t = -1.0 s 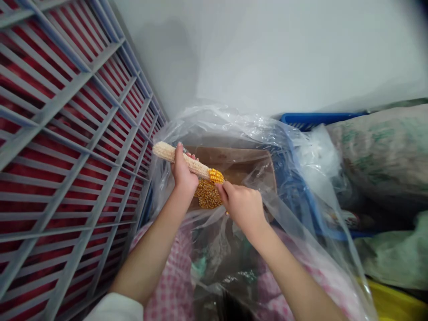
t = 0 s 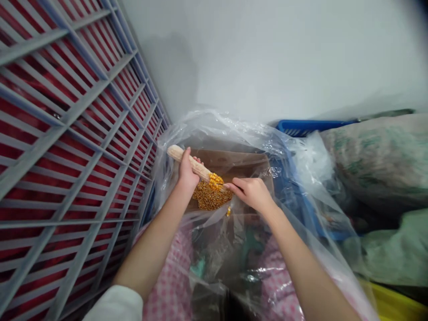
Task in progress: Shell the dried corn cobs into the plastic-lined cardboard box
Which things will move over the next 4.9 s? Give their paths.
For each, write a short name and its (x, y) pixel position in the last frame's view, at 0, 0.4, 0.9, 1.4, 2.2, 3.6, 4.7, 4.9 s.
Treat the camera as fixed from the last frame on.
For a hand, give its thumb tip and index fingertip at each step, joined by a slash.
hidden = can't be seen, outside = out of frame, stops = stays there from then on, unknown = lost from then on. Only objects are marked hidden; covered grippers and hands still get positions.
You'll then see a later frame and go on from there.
dried corn cob: (195, 167) (193, 164) (183, 159) (191, 157) (182, 157) (189, 161) (192, 166) (191, 165)
small green-handled pick tool: (226, 186) (240, 179) (244, 181) (234, 188) (242, 180) (235, 195) stops
left hand: (189, 148)/(190, 157) (187, 146)/(188, 153) (172, 141)/(174, 149) (193, 140)/(191, 148) (164, 139)/(171, 146) (181, 136)/(186, 145) (177, 138)/(184, 148) (178, 142)/(186, 151)
right hand: (226, 185)/(236, 191) (233, 175)/(237, 183) (237, 178)/(236, 182) (229, 187)/(231, 195) (231, 176)/(231, 188) (228, 192)/(231, 201) (226, 193)/(232, 205) (227, 189)/(229, 202)

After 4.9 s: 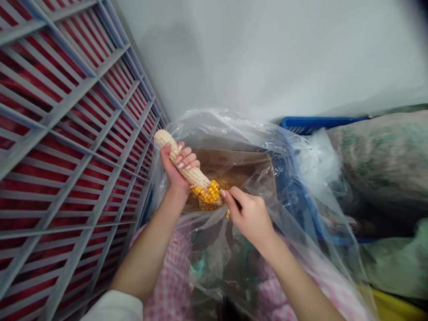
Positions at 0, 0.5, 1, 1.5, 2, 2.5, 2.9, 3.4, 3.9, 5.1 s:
dried corn cob: (188, 167) (183, 171) (182, 170) (183, 170) (182, 163) (252, 223) (245, 200) (242, 198) (240, 196) (241, 192)
small green-handled pick tool: (235, 202) (253, 185) (250, 182) (250, 182) (249, 181) hidden hidden hidden (260, 183) (263, 178)
left hand: (174, 142)/(182, 152) (159, 141)/(171, 148) (160, 140)/(173, 148) (162, 139)/(176, 148) (163, 143)/(174, 152) (259, 265)/(276, 246) (252, 185)/(252, 187) (258, 190)/(252, 194) (259, 192)/(253, 191) (258, 194)/(252, 190)
right hand: (225, 193)/(227, 206) (251, 170)/(249, 192) (248, 175)/(254, 197) (248, 176)/(256, 197) (248, 171)/(249, 187) (247, 175)/(241, 180) (259, 165)/(254, 163) (254, 161)/(249, 161) (258, 160)/(247, 163) (263, 158)/(253, 164)

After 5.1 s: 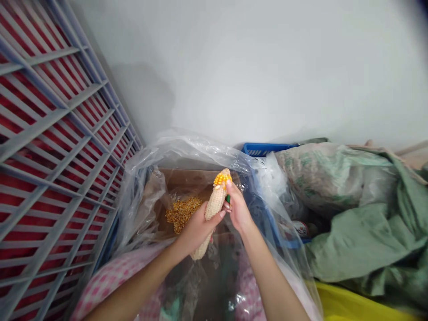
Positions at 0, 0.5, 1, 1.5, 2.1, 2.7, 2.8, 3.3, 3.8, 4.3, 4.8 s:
left hand: (225, 213)/(222, 210) (224, 212)/(221, 211) (225, 213)/(223, 214) (222, 210)/(222, 214) (222, 211)/(222, 214) (225, 215)/(221, 214) (225, 215)/(220, 212) (223, 214)/(218, 211) (219, 212)/(211, 212) stops
right hand: (226, 181)/(220, 187) (225, 180)/(218, 185) (225, 180)/(220, 186) (223, 181)/(218, 185) (230, 179)/(222, 187) (234, 177)/(225, 188) (235, 175)/(225, 188) (231, 176)/(222, 187) (221, 180)/(217, 184) (215, 184)/(215, 185) (218, 181)/(216, 184)

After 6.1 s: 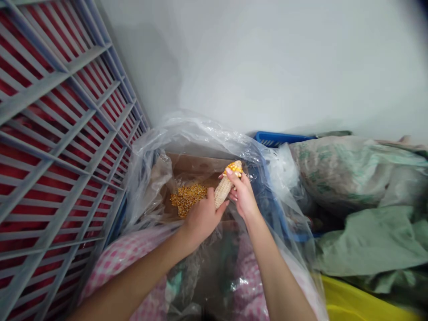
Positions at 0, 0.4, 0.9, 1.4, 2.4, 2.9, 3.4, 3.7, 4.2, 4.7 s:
dried corn cob: (220, 194) (222, 195) (224, 194) (222, 194) (228, 203) stops
left hand: (225, 202)/(215, 199) (226, 204)/(215, 200) (227, 203)/(216, 198) (224, 204)/(215, 199) (236, 201)/(236, 199) (238, 203)/(236, 201) stops
right hand: (229, 170)/(228, 173) (233, 169)/(231, 175) (244, 166)/(231, 175) (235, 169)/(230, 175) (244, 168)/(240, 170) (248, 167)/(239, 172) (254, 165)/(240, 174) (251, 167)/(240, 173) (258, 165)/(241, 174) (248, 165)/(239, 172)

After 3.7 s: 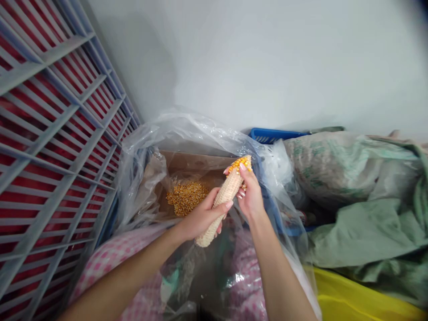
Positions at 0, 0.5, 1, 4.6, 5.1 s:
dried corn cob: (224, 201) (225, 200) (224, 200) (225, 190) (219, 197)
right hand: (243, 163)/(232, 170) (250, 161)/(233, 171) (240, 162)/(232, 168) (237, 152)/(231, 161) (245, 155)/(228, 164)

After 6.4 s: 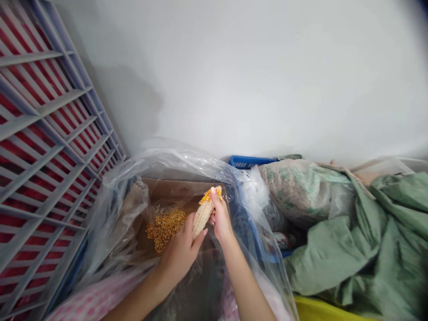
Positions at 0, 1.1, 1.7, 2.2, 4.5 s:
dried corn cob: (199, 222) (198, 220) (200, 219) (200, 219) (195, 210)
left hand: (203, 230)/(198, 216) (200, 229)/(194, 216) (199, 228)/(194, 214) (200, 230)/(194, 216) (197, 217)/(193, 205)
right hand: (212, 190)/(207, 199) (213, 192)/(205, 197) (212, 196)/(206, 195) (211, 199)/(213, 203) (223, 190)/(217, 193)

